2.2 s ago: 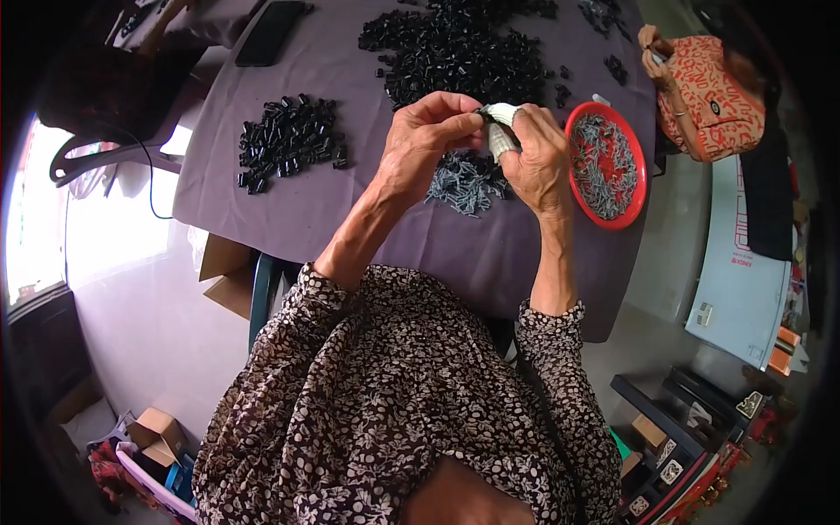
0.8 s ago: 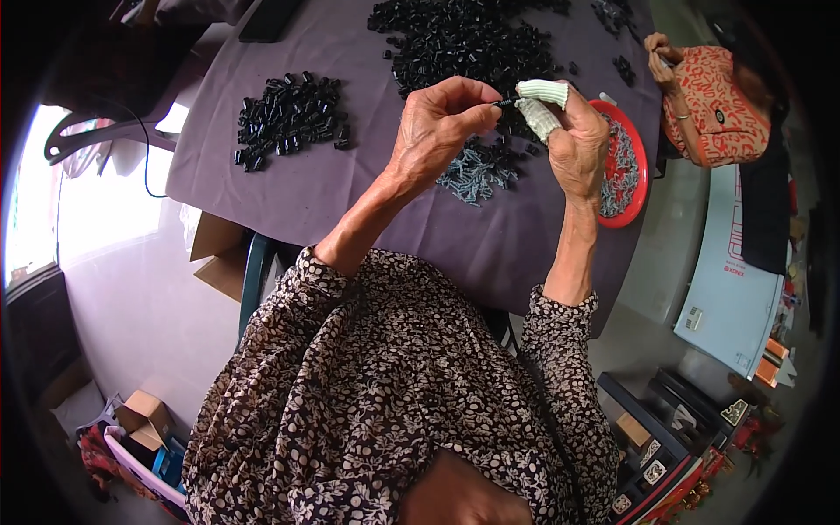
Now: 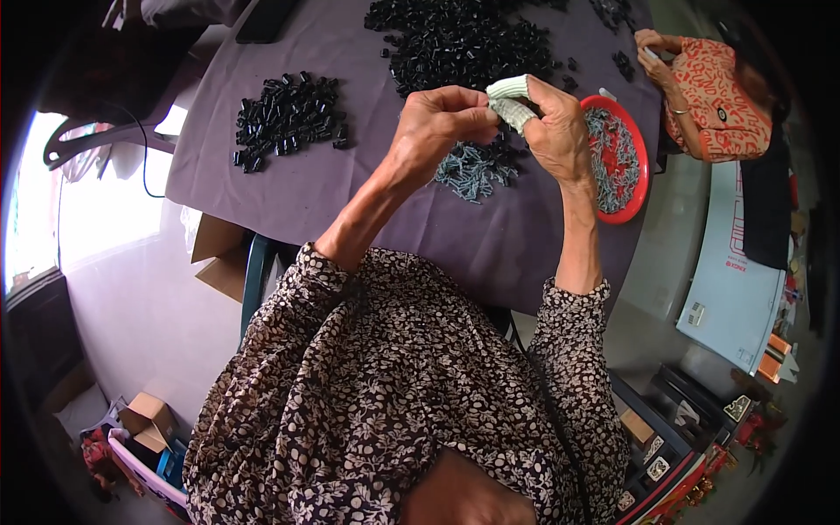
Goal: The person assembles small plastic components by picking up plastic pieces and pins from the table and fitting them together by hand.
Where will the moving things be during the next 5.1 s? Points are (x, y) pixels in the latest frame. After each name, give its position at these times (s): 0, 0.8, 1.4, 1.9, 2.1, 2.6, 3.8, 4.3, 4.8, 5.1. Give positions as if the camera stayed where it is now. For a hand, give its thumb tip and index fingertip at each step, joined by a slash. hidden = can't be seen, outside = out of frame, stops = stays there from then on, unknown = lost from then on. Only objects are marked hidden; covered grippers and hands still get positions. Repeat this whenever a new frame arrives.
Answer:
left hand: (492, 110)/(493, 106) (482, 89)/(485, 93) (485, 96)/(487, 102) (482, 97)/(484, 103) (484, 99)/(484, 103) (474, 91)/(479, 98) (374, 84)/(372, 79) (339, 114)/(337, 102) (461, 157)/(469, 144) (448, 159)/(456, 149)
right hand: (512, 110)/(497, 90) (503, 104)/(500, 88) (474, 108)/(498, 98) (467, 109)/(502, 104) (465, 111)/(502, 107) (457, 105)/(492, 96) (516, 150)/(525, 142) (517, 186)/(522, 182) (513, 152)/(507, 142) (506, 138)/(501, 127)

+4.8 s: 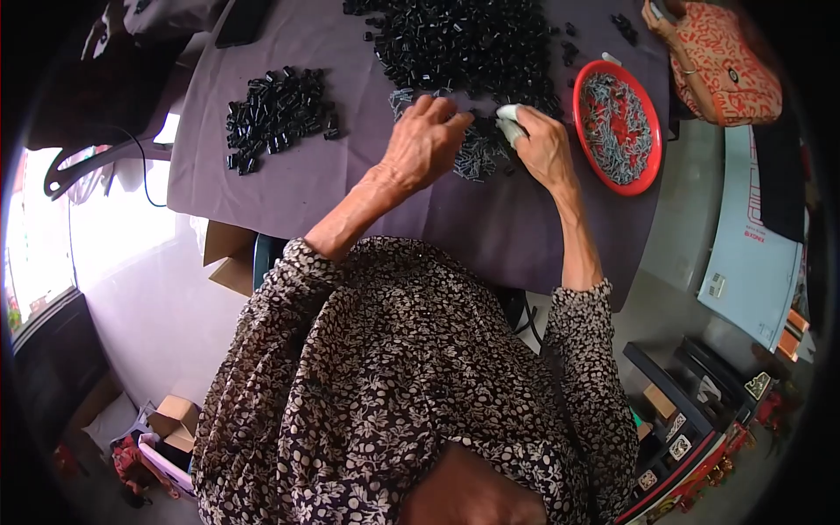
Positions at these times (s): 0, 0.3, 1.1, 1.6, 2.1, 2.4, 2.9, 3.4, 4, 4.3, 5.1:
small black plastic piece with pins: hidden hidden hidden (476, 99) (505, 86) (512, 91) (509, 89) (501, 88) (504, 94) (501, 94) (494, 90)
left hand: (460, 134)/(467, 119) (448, 137)/(455, 126) (446, 109)/(448, 108) (467, 101)/(463, 96) (470, 93)/(474, 85) (467, 107)/(464, 106) (488, 91)/(490, 88) (491, 88)/(493, 90) (472, 101)/(467, 90) (472, 86)/(478, 81) (485, 91)/(489, 84)
right hand: (516, 125)/(509, 114) (507, 110)/(502, 99) (539, 129)/(538, 124) (498, 105)/(486, 87) (517, 86)/(507, 76) (525, 91)/(517, 82) (525, 87)/(516, 75) (518, 86)/(511, 79) (520, 92)/(511, 83) (514, 96)/(507, 84) (514, 94)/(510, 76)

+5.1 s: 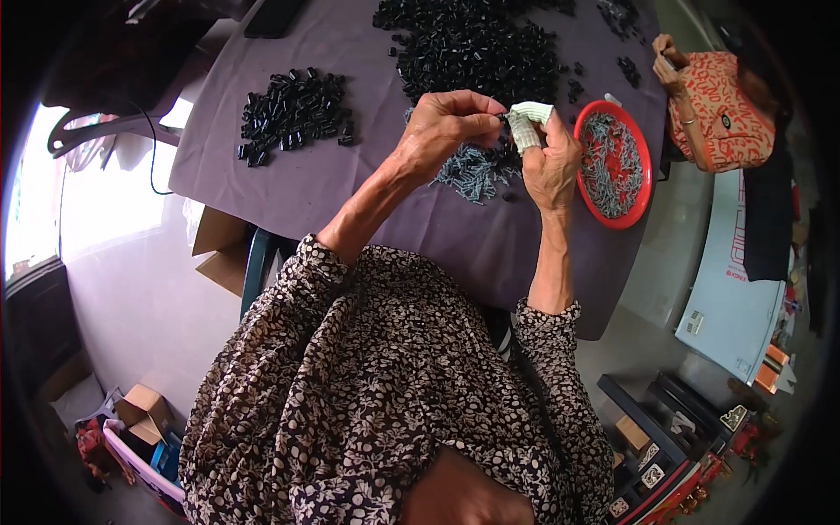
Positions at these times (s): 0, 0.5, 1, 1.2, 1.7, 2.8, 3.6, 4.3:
small black plastic piece with pins: (504, 118) (499, 101) (506, 100) (508, 101) (504, 103) (525, 124) (516, 93) (509, 97)
left hand: (496, 118)/(500, 112) (490, 107)/(494, 96) (496, 106)/(499, 96) (497, 105)/(502, 94) (495, 110)/(497, 101) (503, 109)/(506, 101) (498, 99)/(502, 91) (493, 100)/(498, 92)
right hand: (523, 124)/(521, 106) (520, 109)/(519, 93) (533, 102)/(523, 85) (528, 106)/(521, 89) (518, 106)/(521, 91) (532, 131)/(537, 118) (541, 103)/(535, 78) (538, 104)/(524, 79)

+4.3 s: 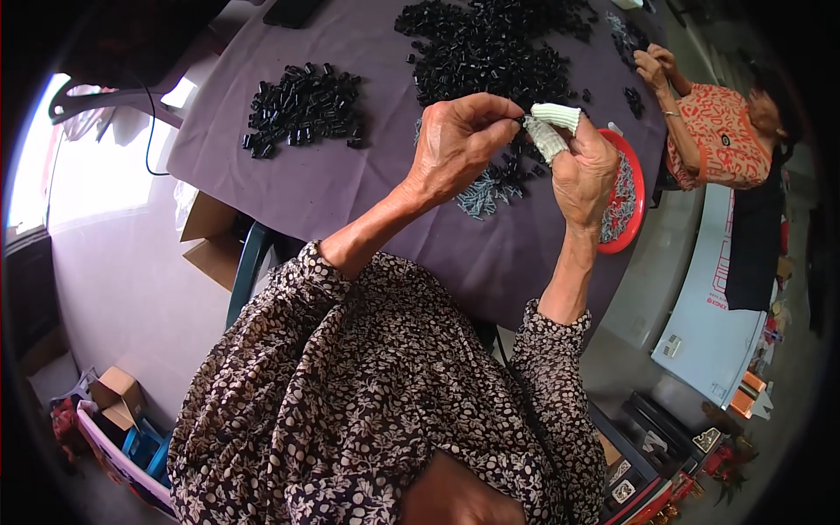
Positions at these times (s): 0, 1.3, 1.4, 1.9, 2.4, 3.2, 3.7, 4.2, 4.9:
small black plastic piece with pins: (524, 121) (515, 121) (512, 118) (507, 119) hidden hidden hidden hidden hidden
left hand: (509, 122)/(514, 114) (509, 126)/(511, 122) (510, 122)/(511, 124) (499, 115)/(504, 120) (516, 146)/(516, 153) (518, 193)/(518, 197) (517, 200)/(514, 204) (509, 207)/(506, 207) (375, 122)/(375, 105)
right hand: (551, 131)/(540, 105) (529, 125)/(519, 108) (527, 123)/(519, 105) (516, 134)/(518, 110) (520, 158)/(525, 145) (523, 196)/(531, 196) (521, 204)/(531, 200) (499, 205)/(524, 204) (489, 139)/(492, 141)

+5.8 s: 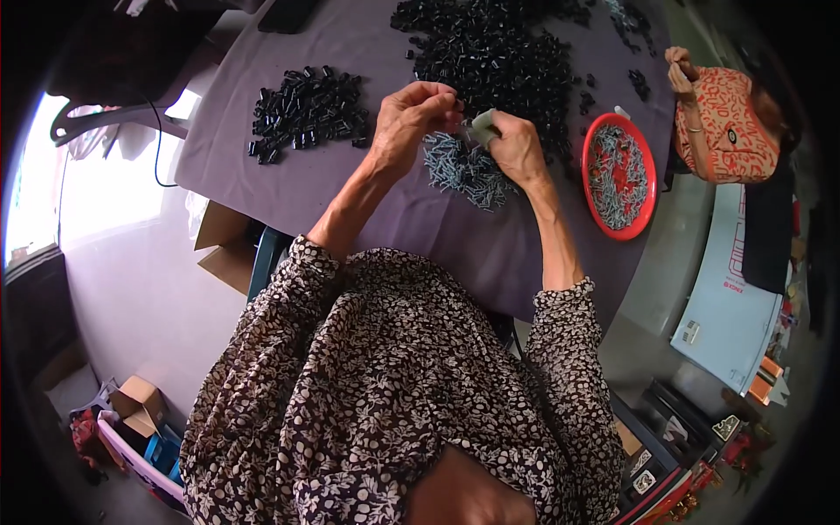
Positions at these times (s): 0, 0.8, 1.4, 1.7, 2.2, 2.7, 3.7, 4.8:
small black plastic piece with pins: (459, 102) (480, 117) (494, 116) (501, 101) (510, 60) (494, 56) (537, 104) (540, 107)
left hand: (449, 93)/(455, 93) (470, 118)/(476, 112) (479, 128)/(485, 116) (491, 106)/(495, 99) (499, 62)/(504, 58) (484, 61)/(488, 54) (527, 106)/(532, 102) (531, 115)/(533, 103)
right hand: (486, 129)/(479, 124) (502, 127)/(490, 112) (500, 121)/(494, 100) (534, 92)/(526, 69) (495, 123)/(499, 106) (545, 147)/(538, 137) (541, 126)/(546, 106) (555, 112)/(548, 98)

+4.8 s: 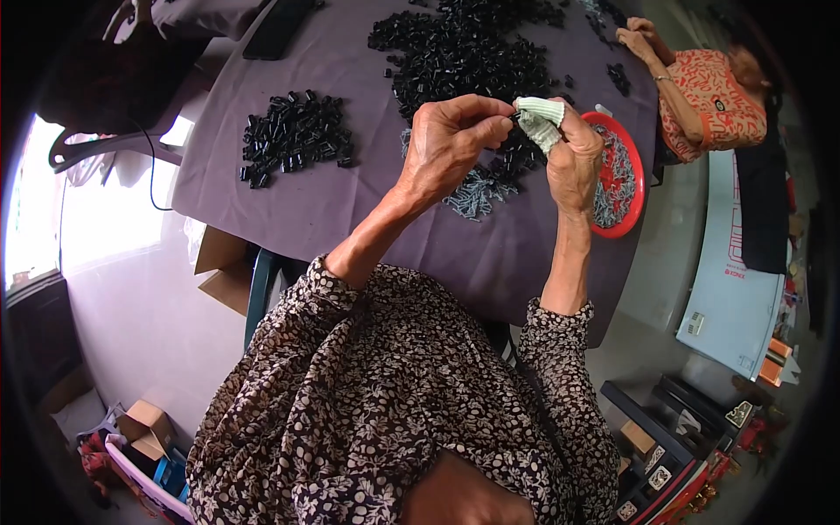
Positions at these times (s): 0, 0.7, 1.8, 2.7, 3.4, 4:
small black plastic piece with pins: hidden hidden hidden hidden (483, 136) (443, 125)
left hand: (506, 123)/(508, 111) (500, 123)/(502, 113) (515, 144)/(518, 144) (406, 147)/(407, 139) (476, 135)/(478, 141) (432, 125)/(441, 123)
right hand: (530, 117)/(522, 104) (533, 120)/(523, 105) (522, 150)/(531, 145) (488, 152)/(492, 138) (492, 142)/(492, 131) (466, 153)/(465, 154)

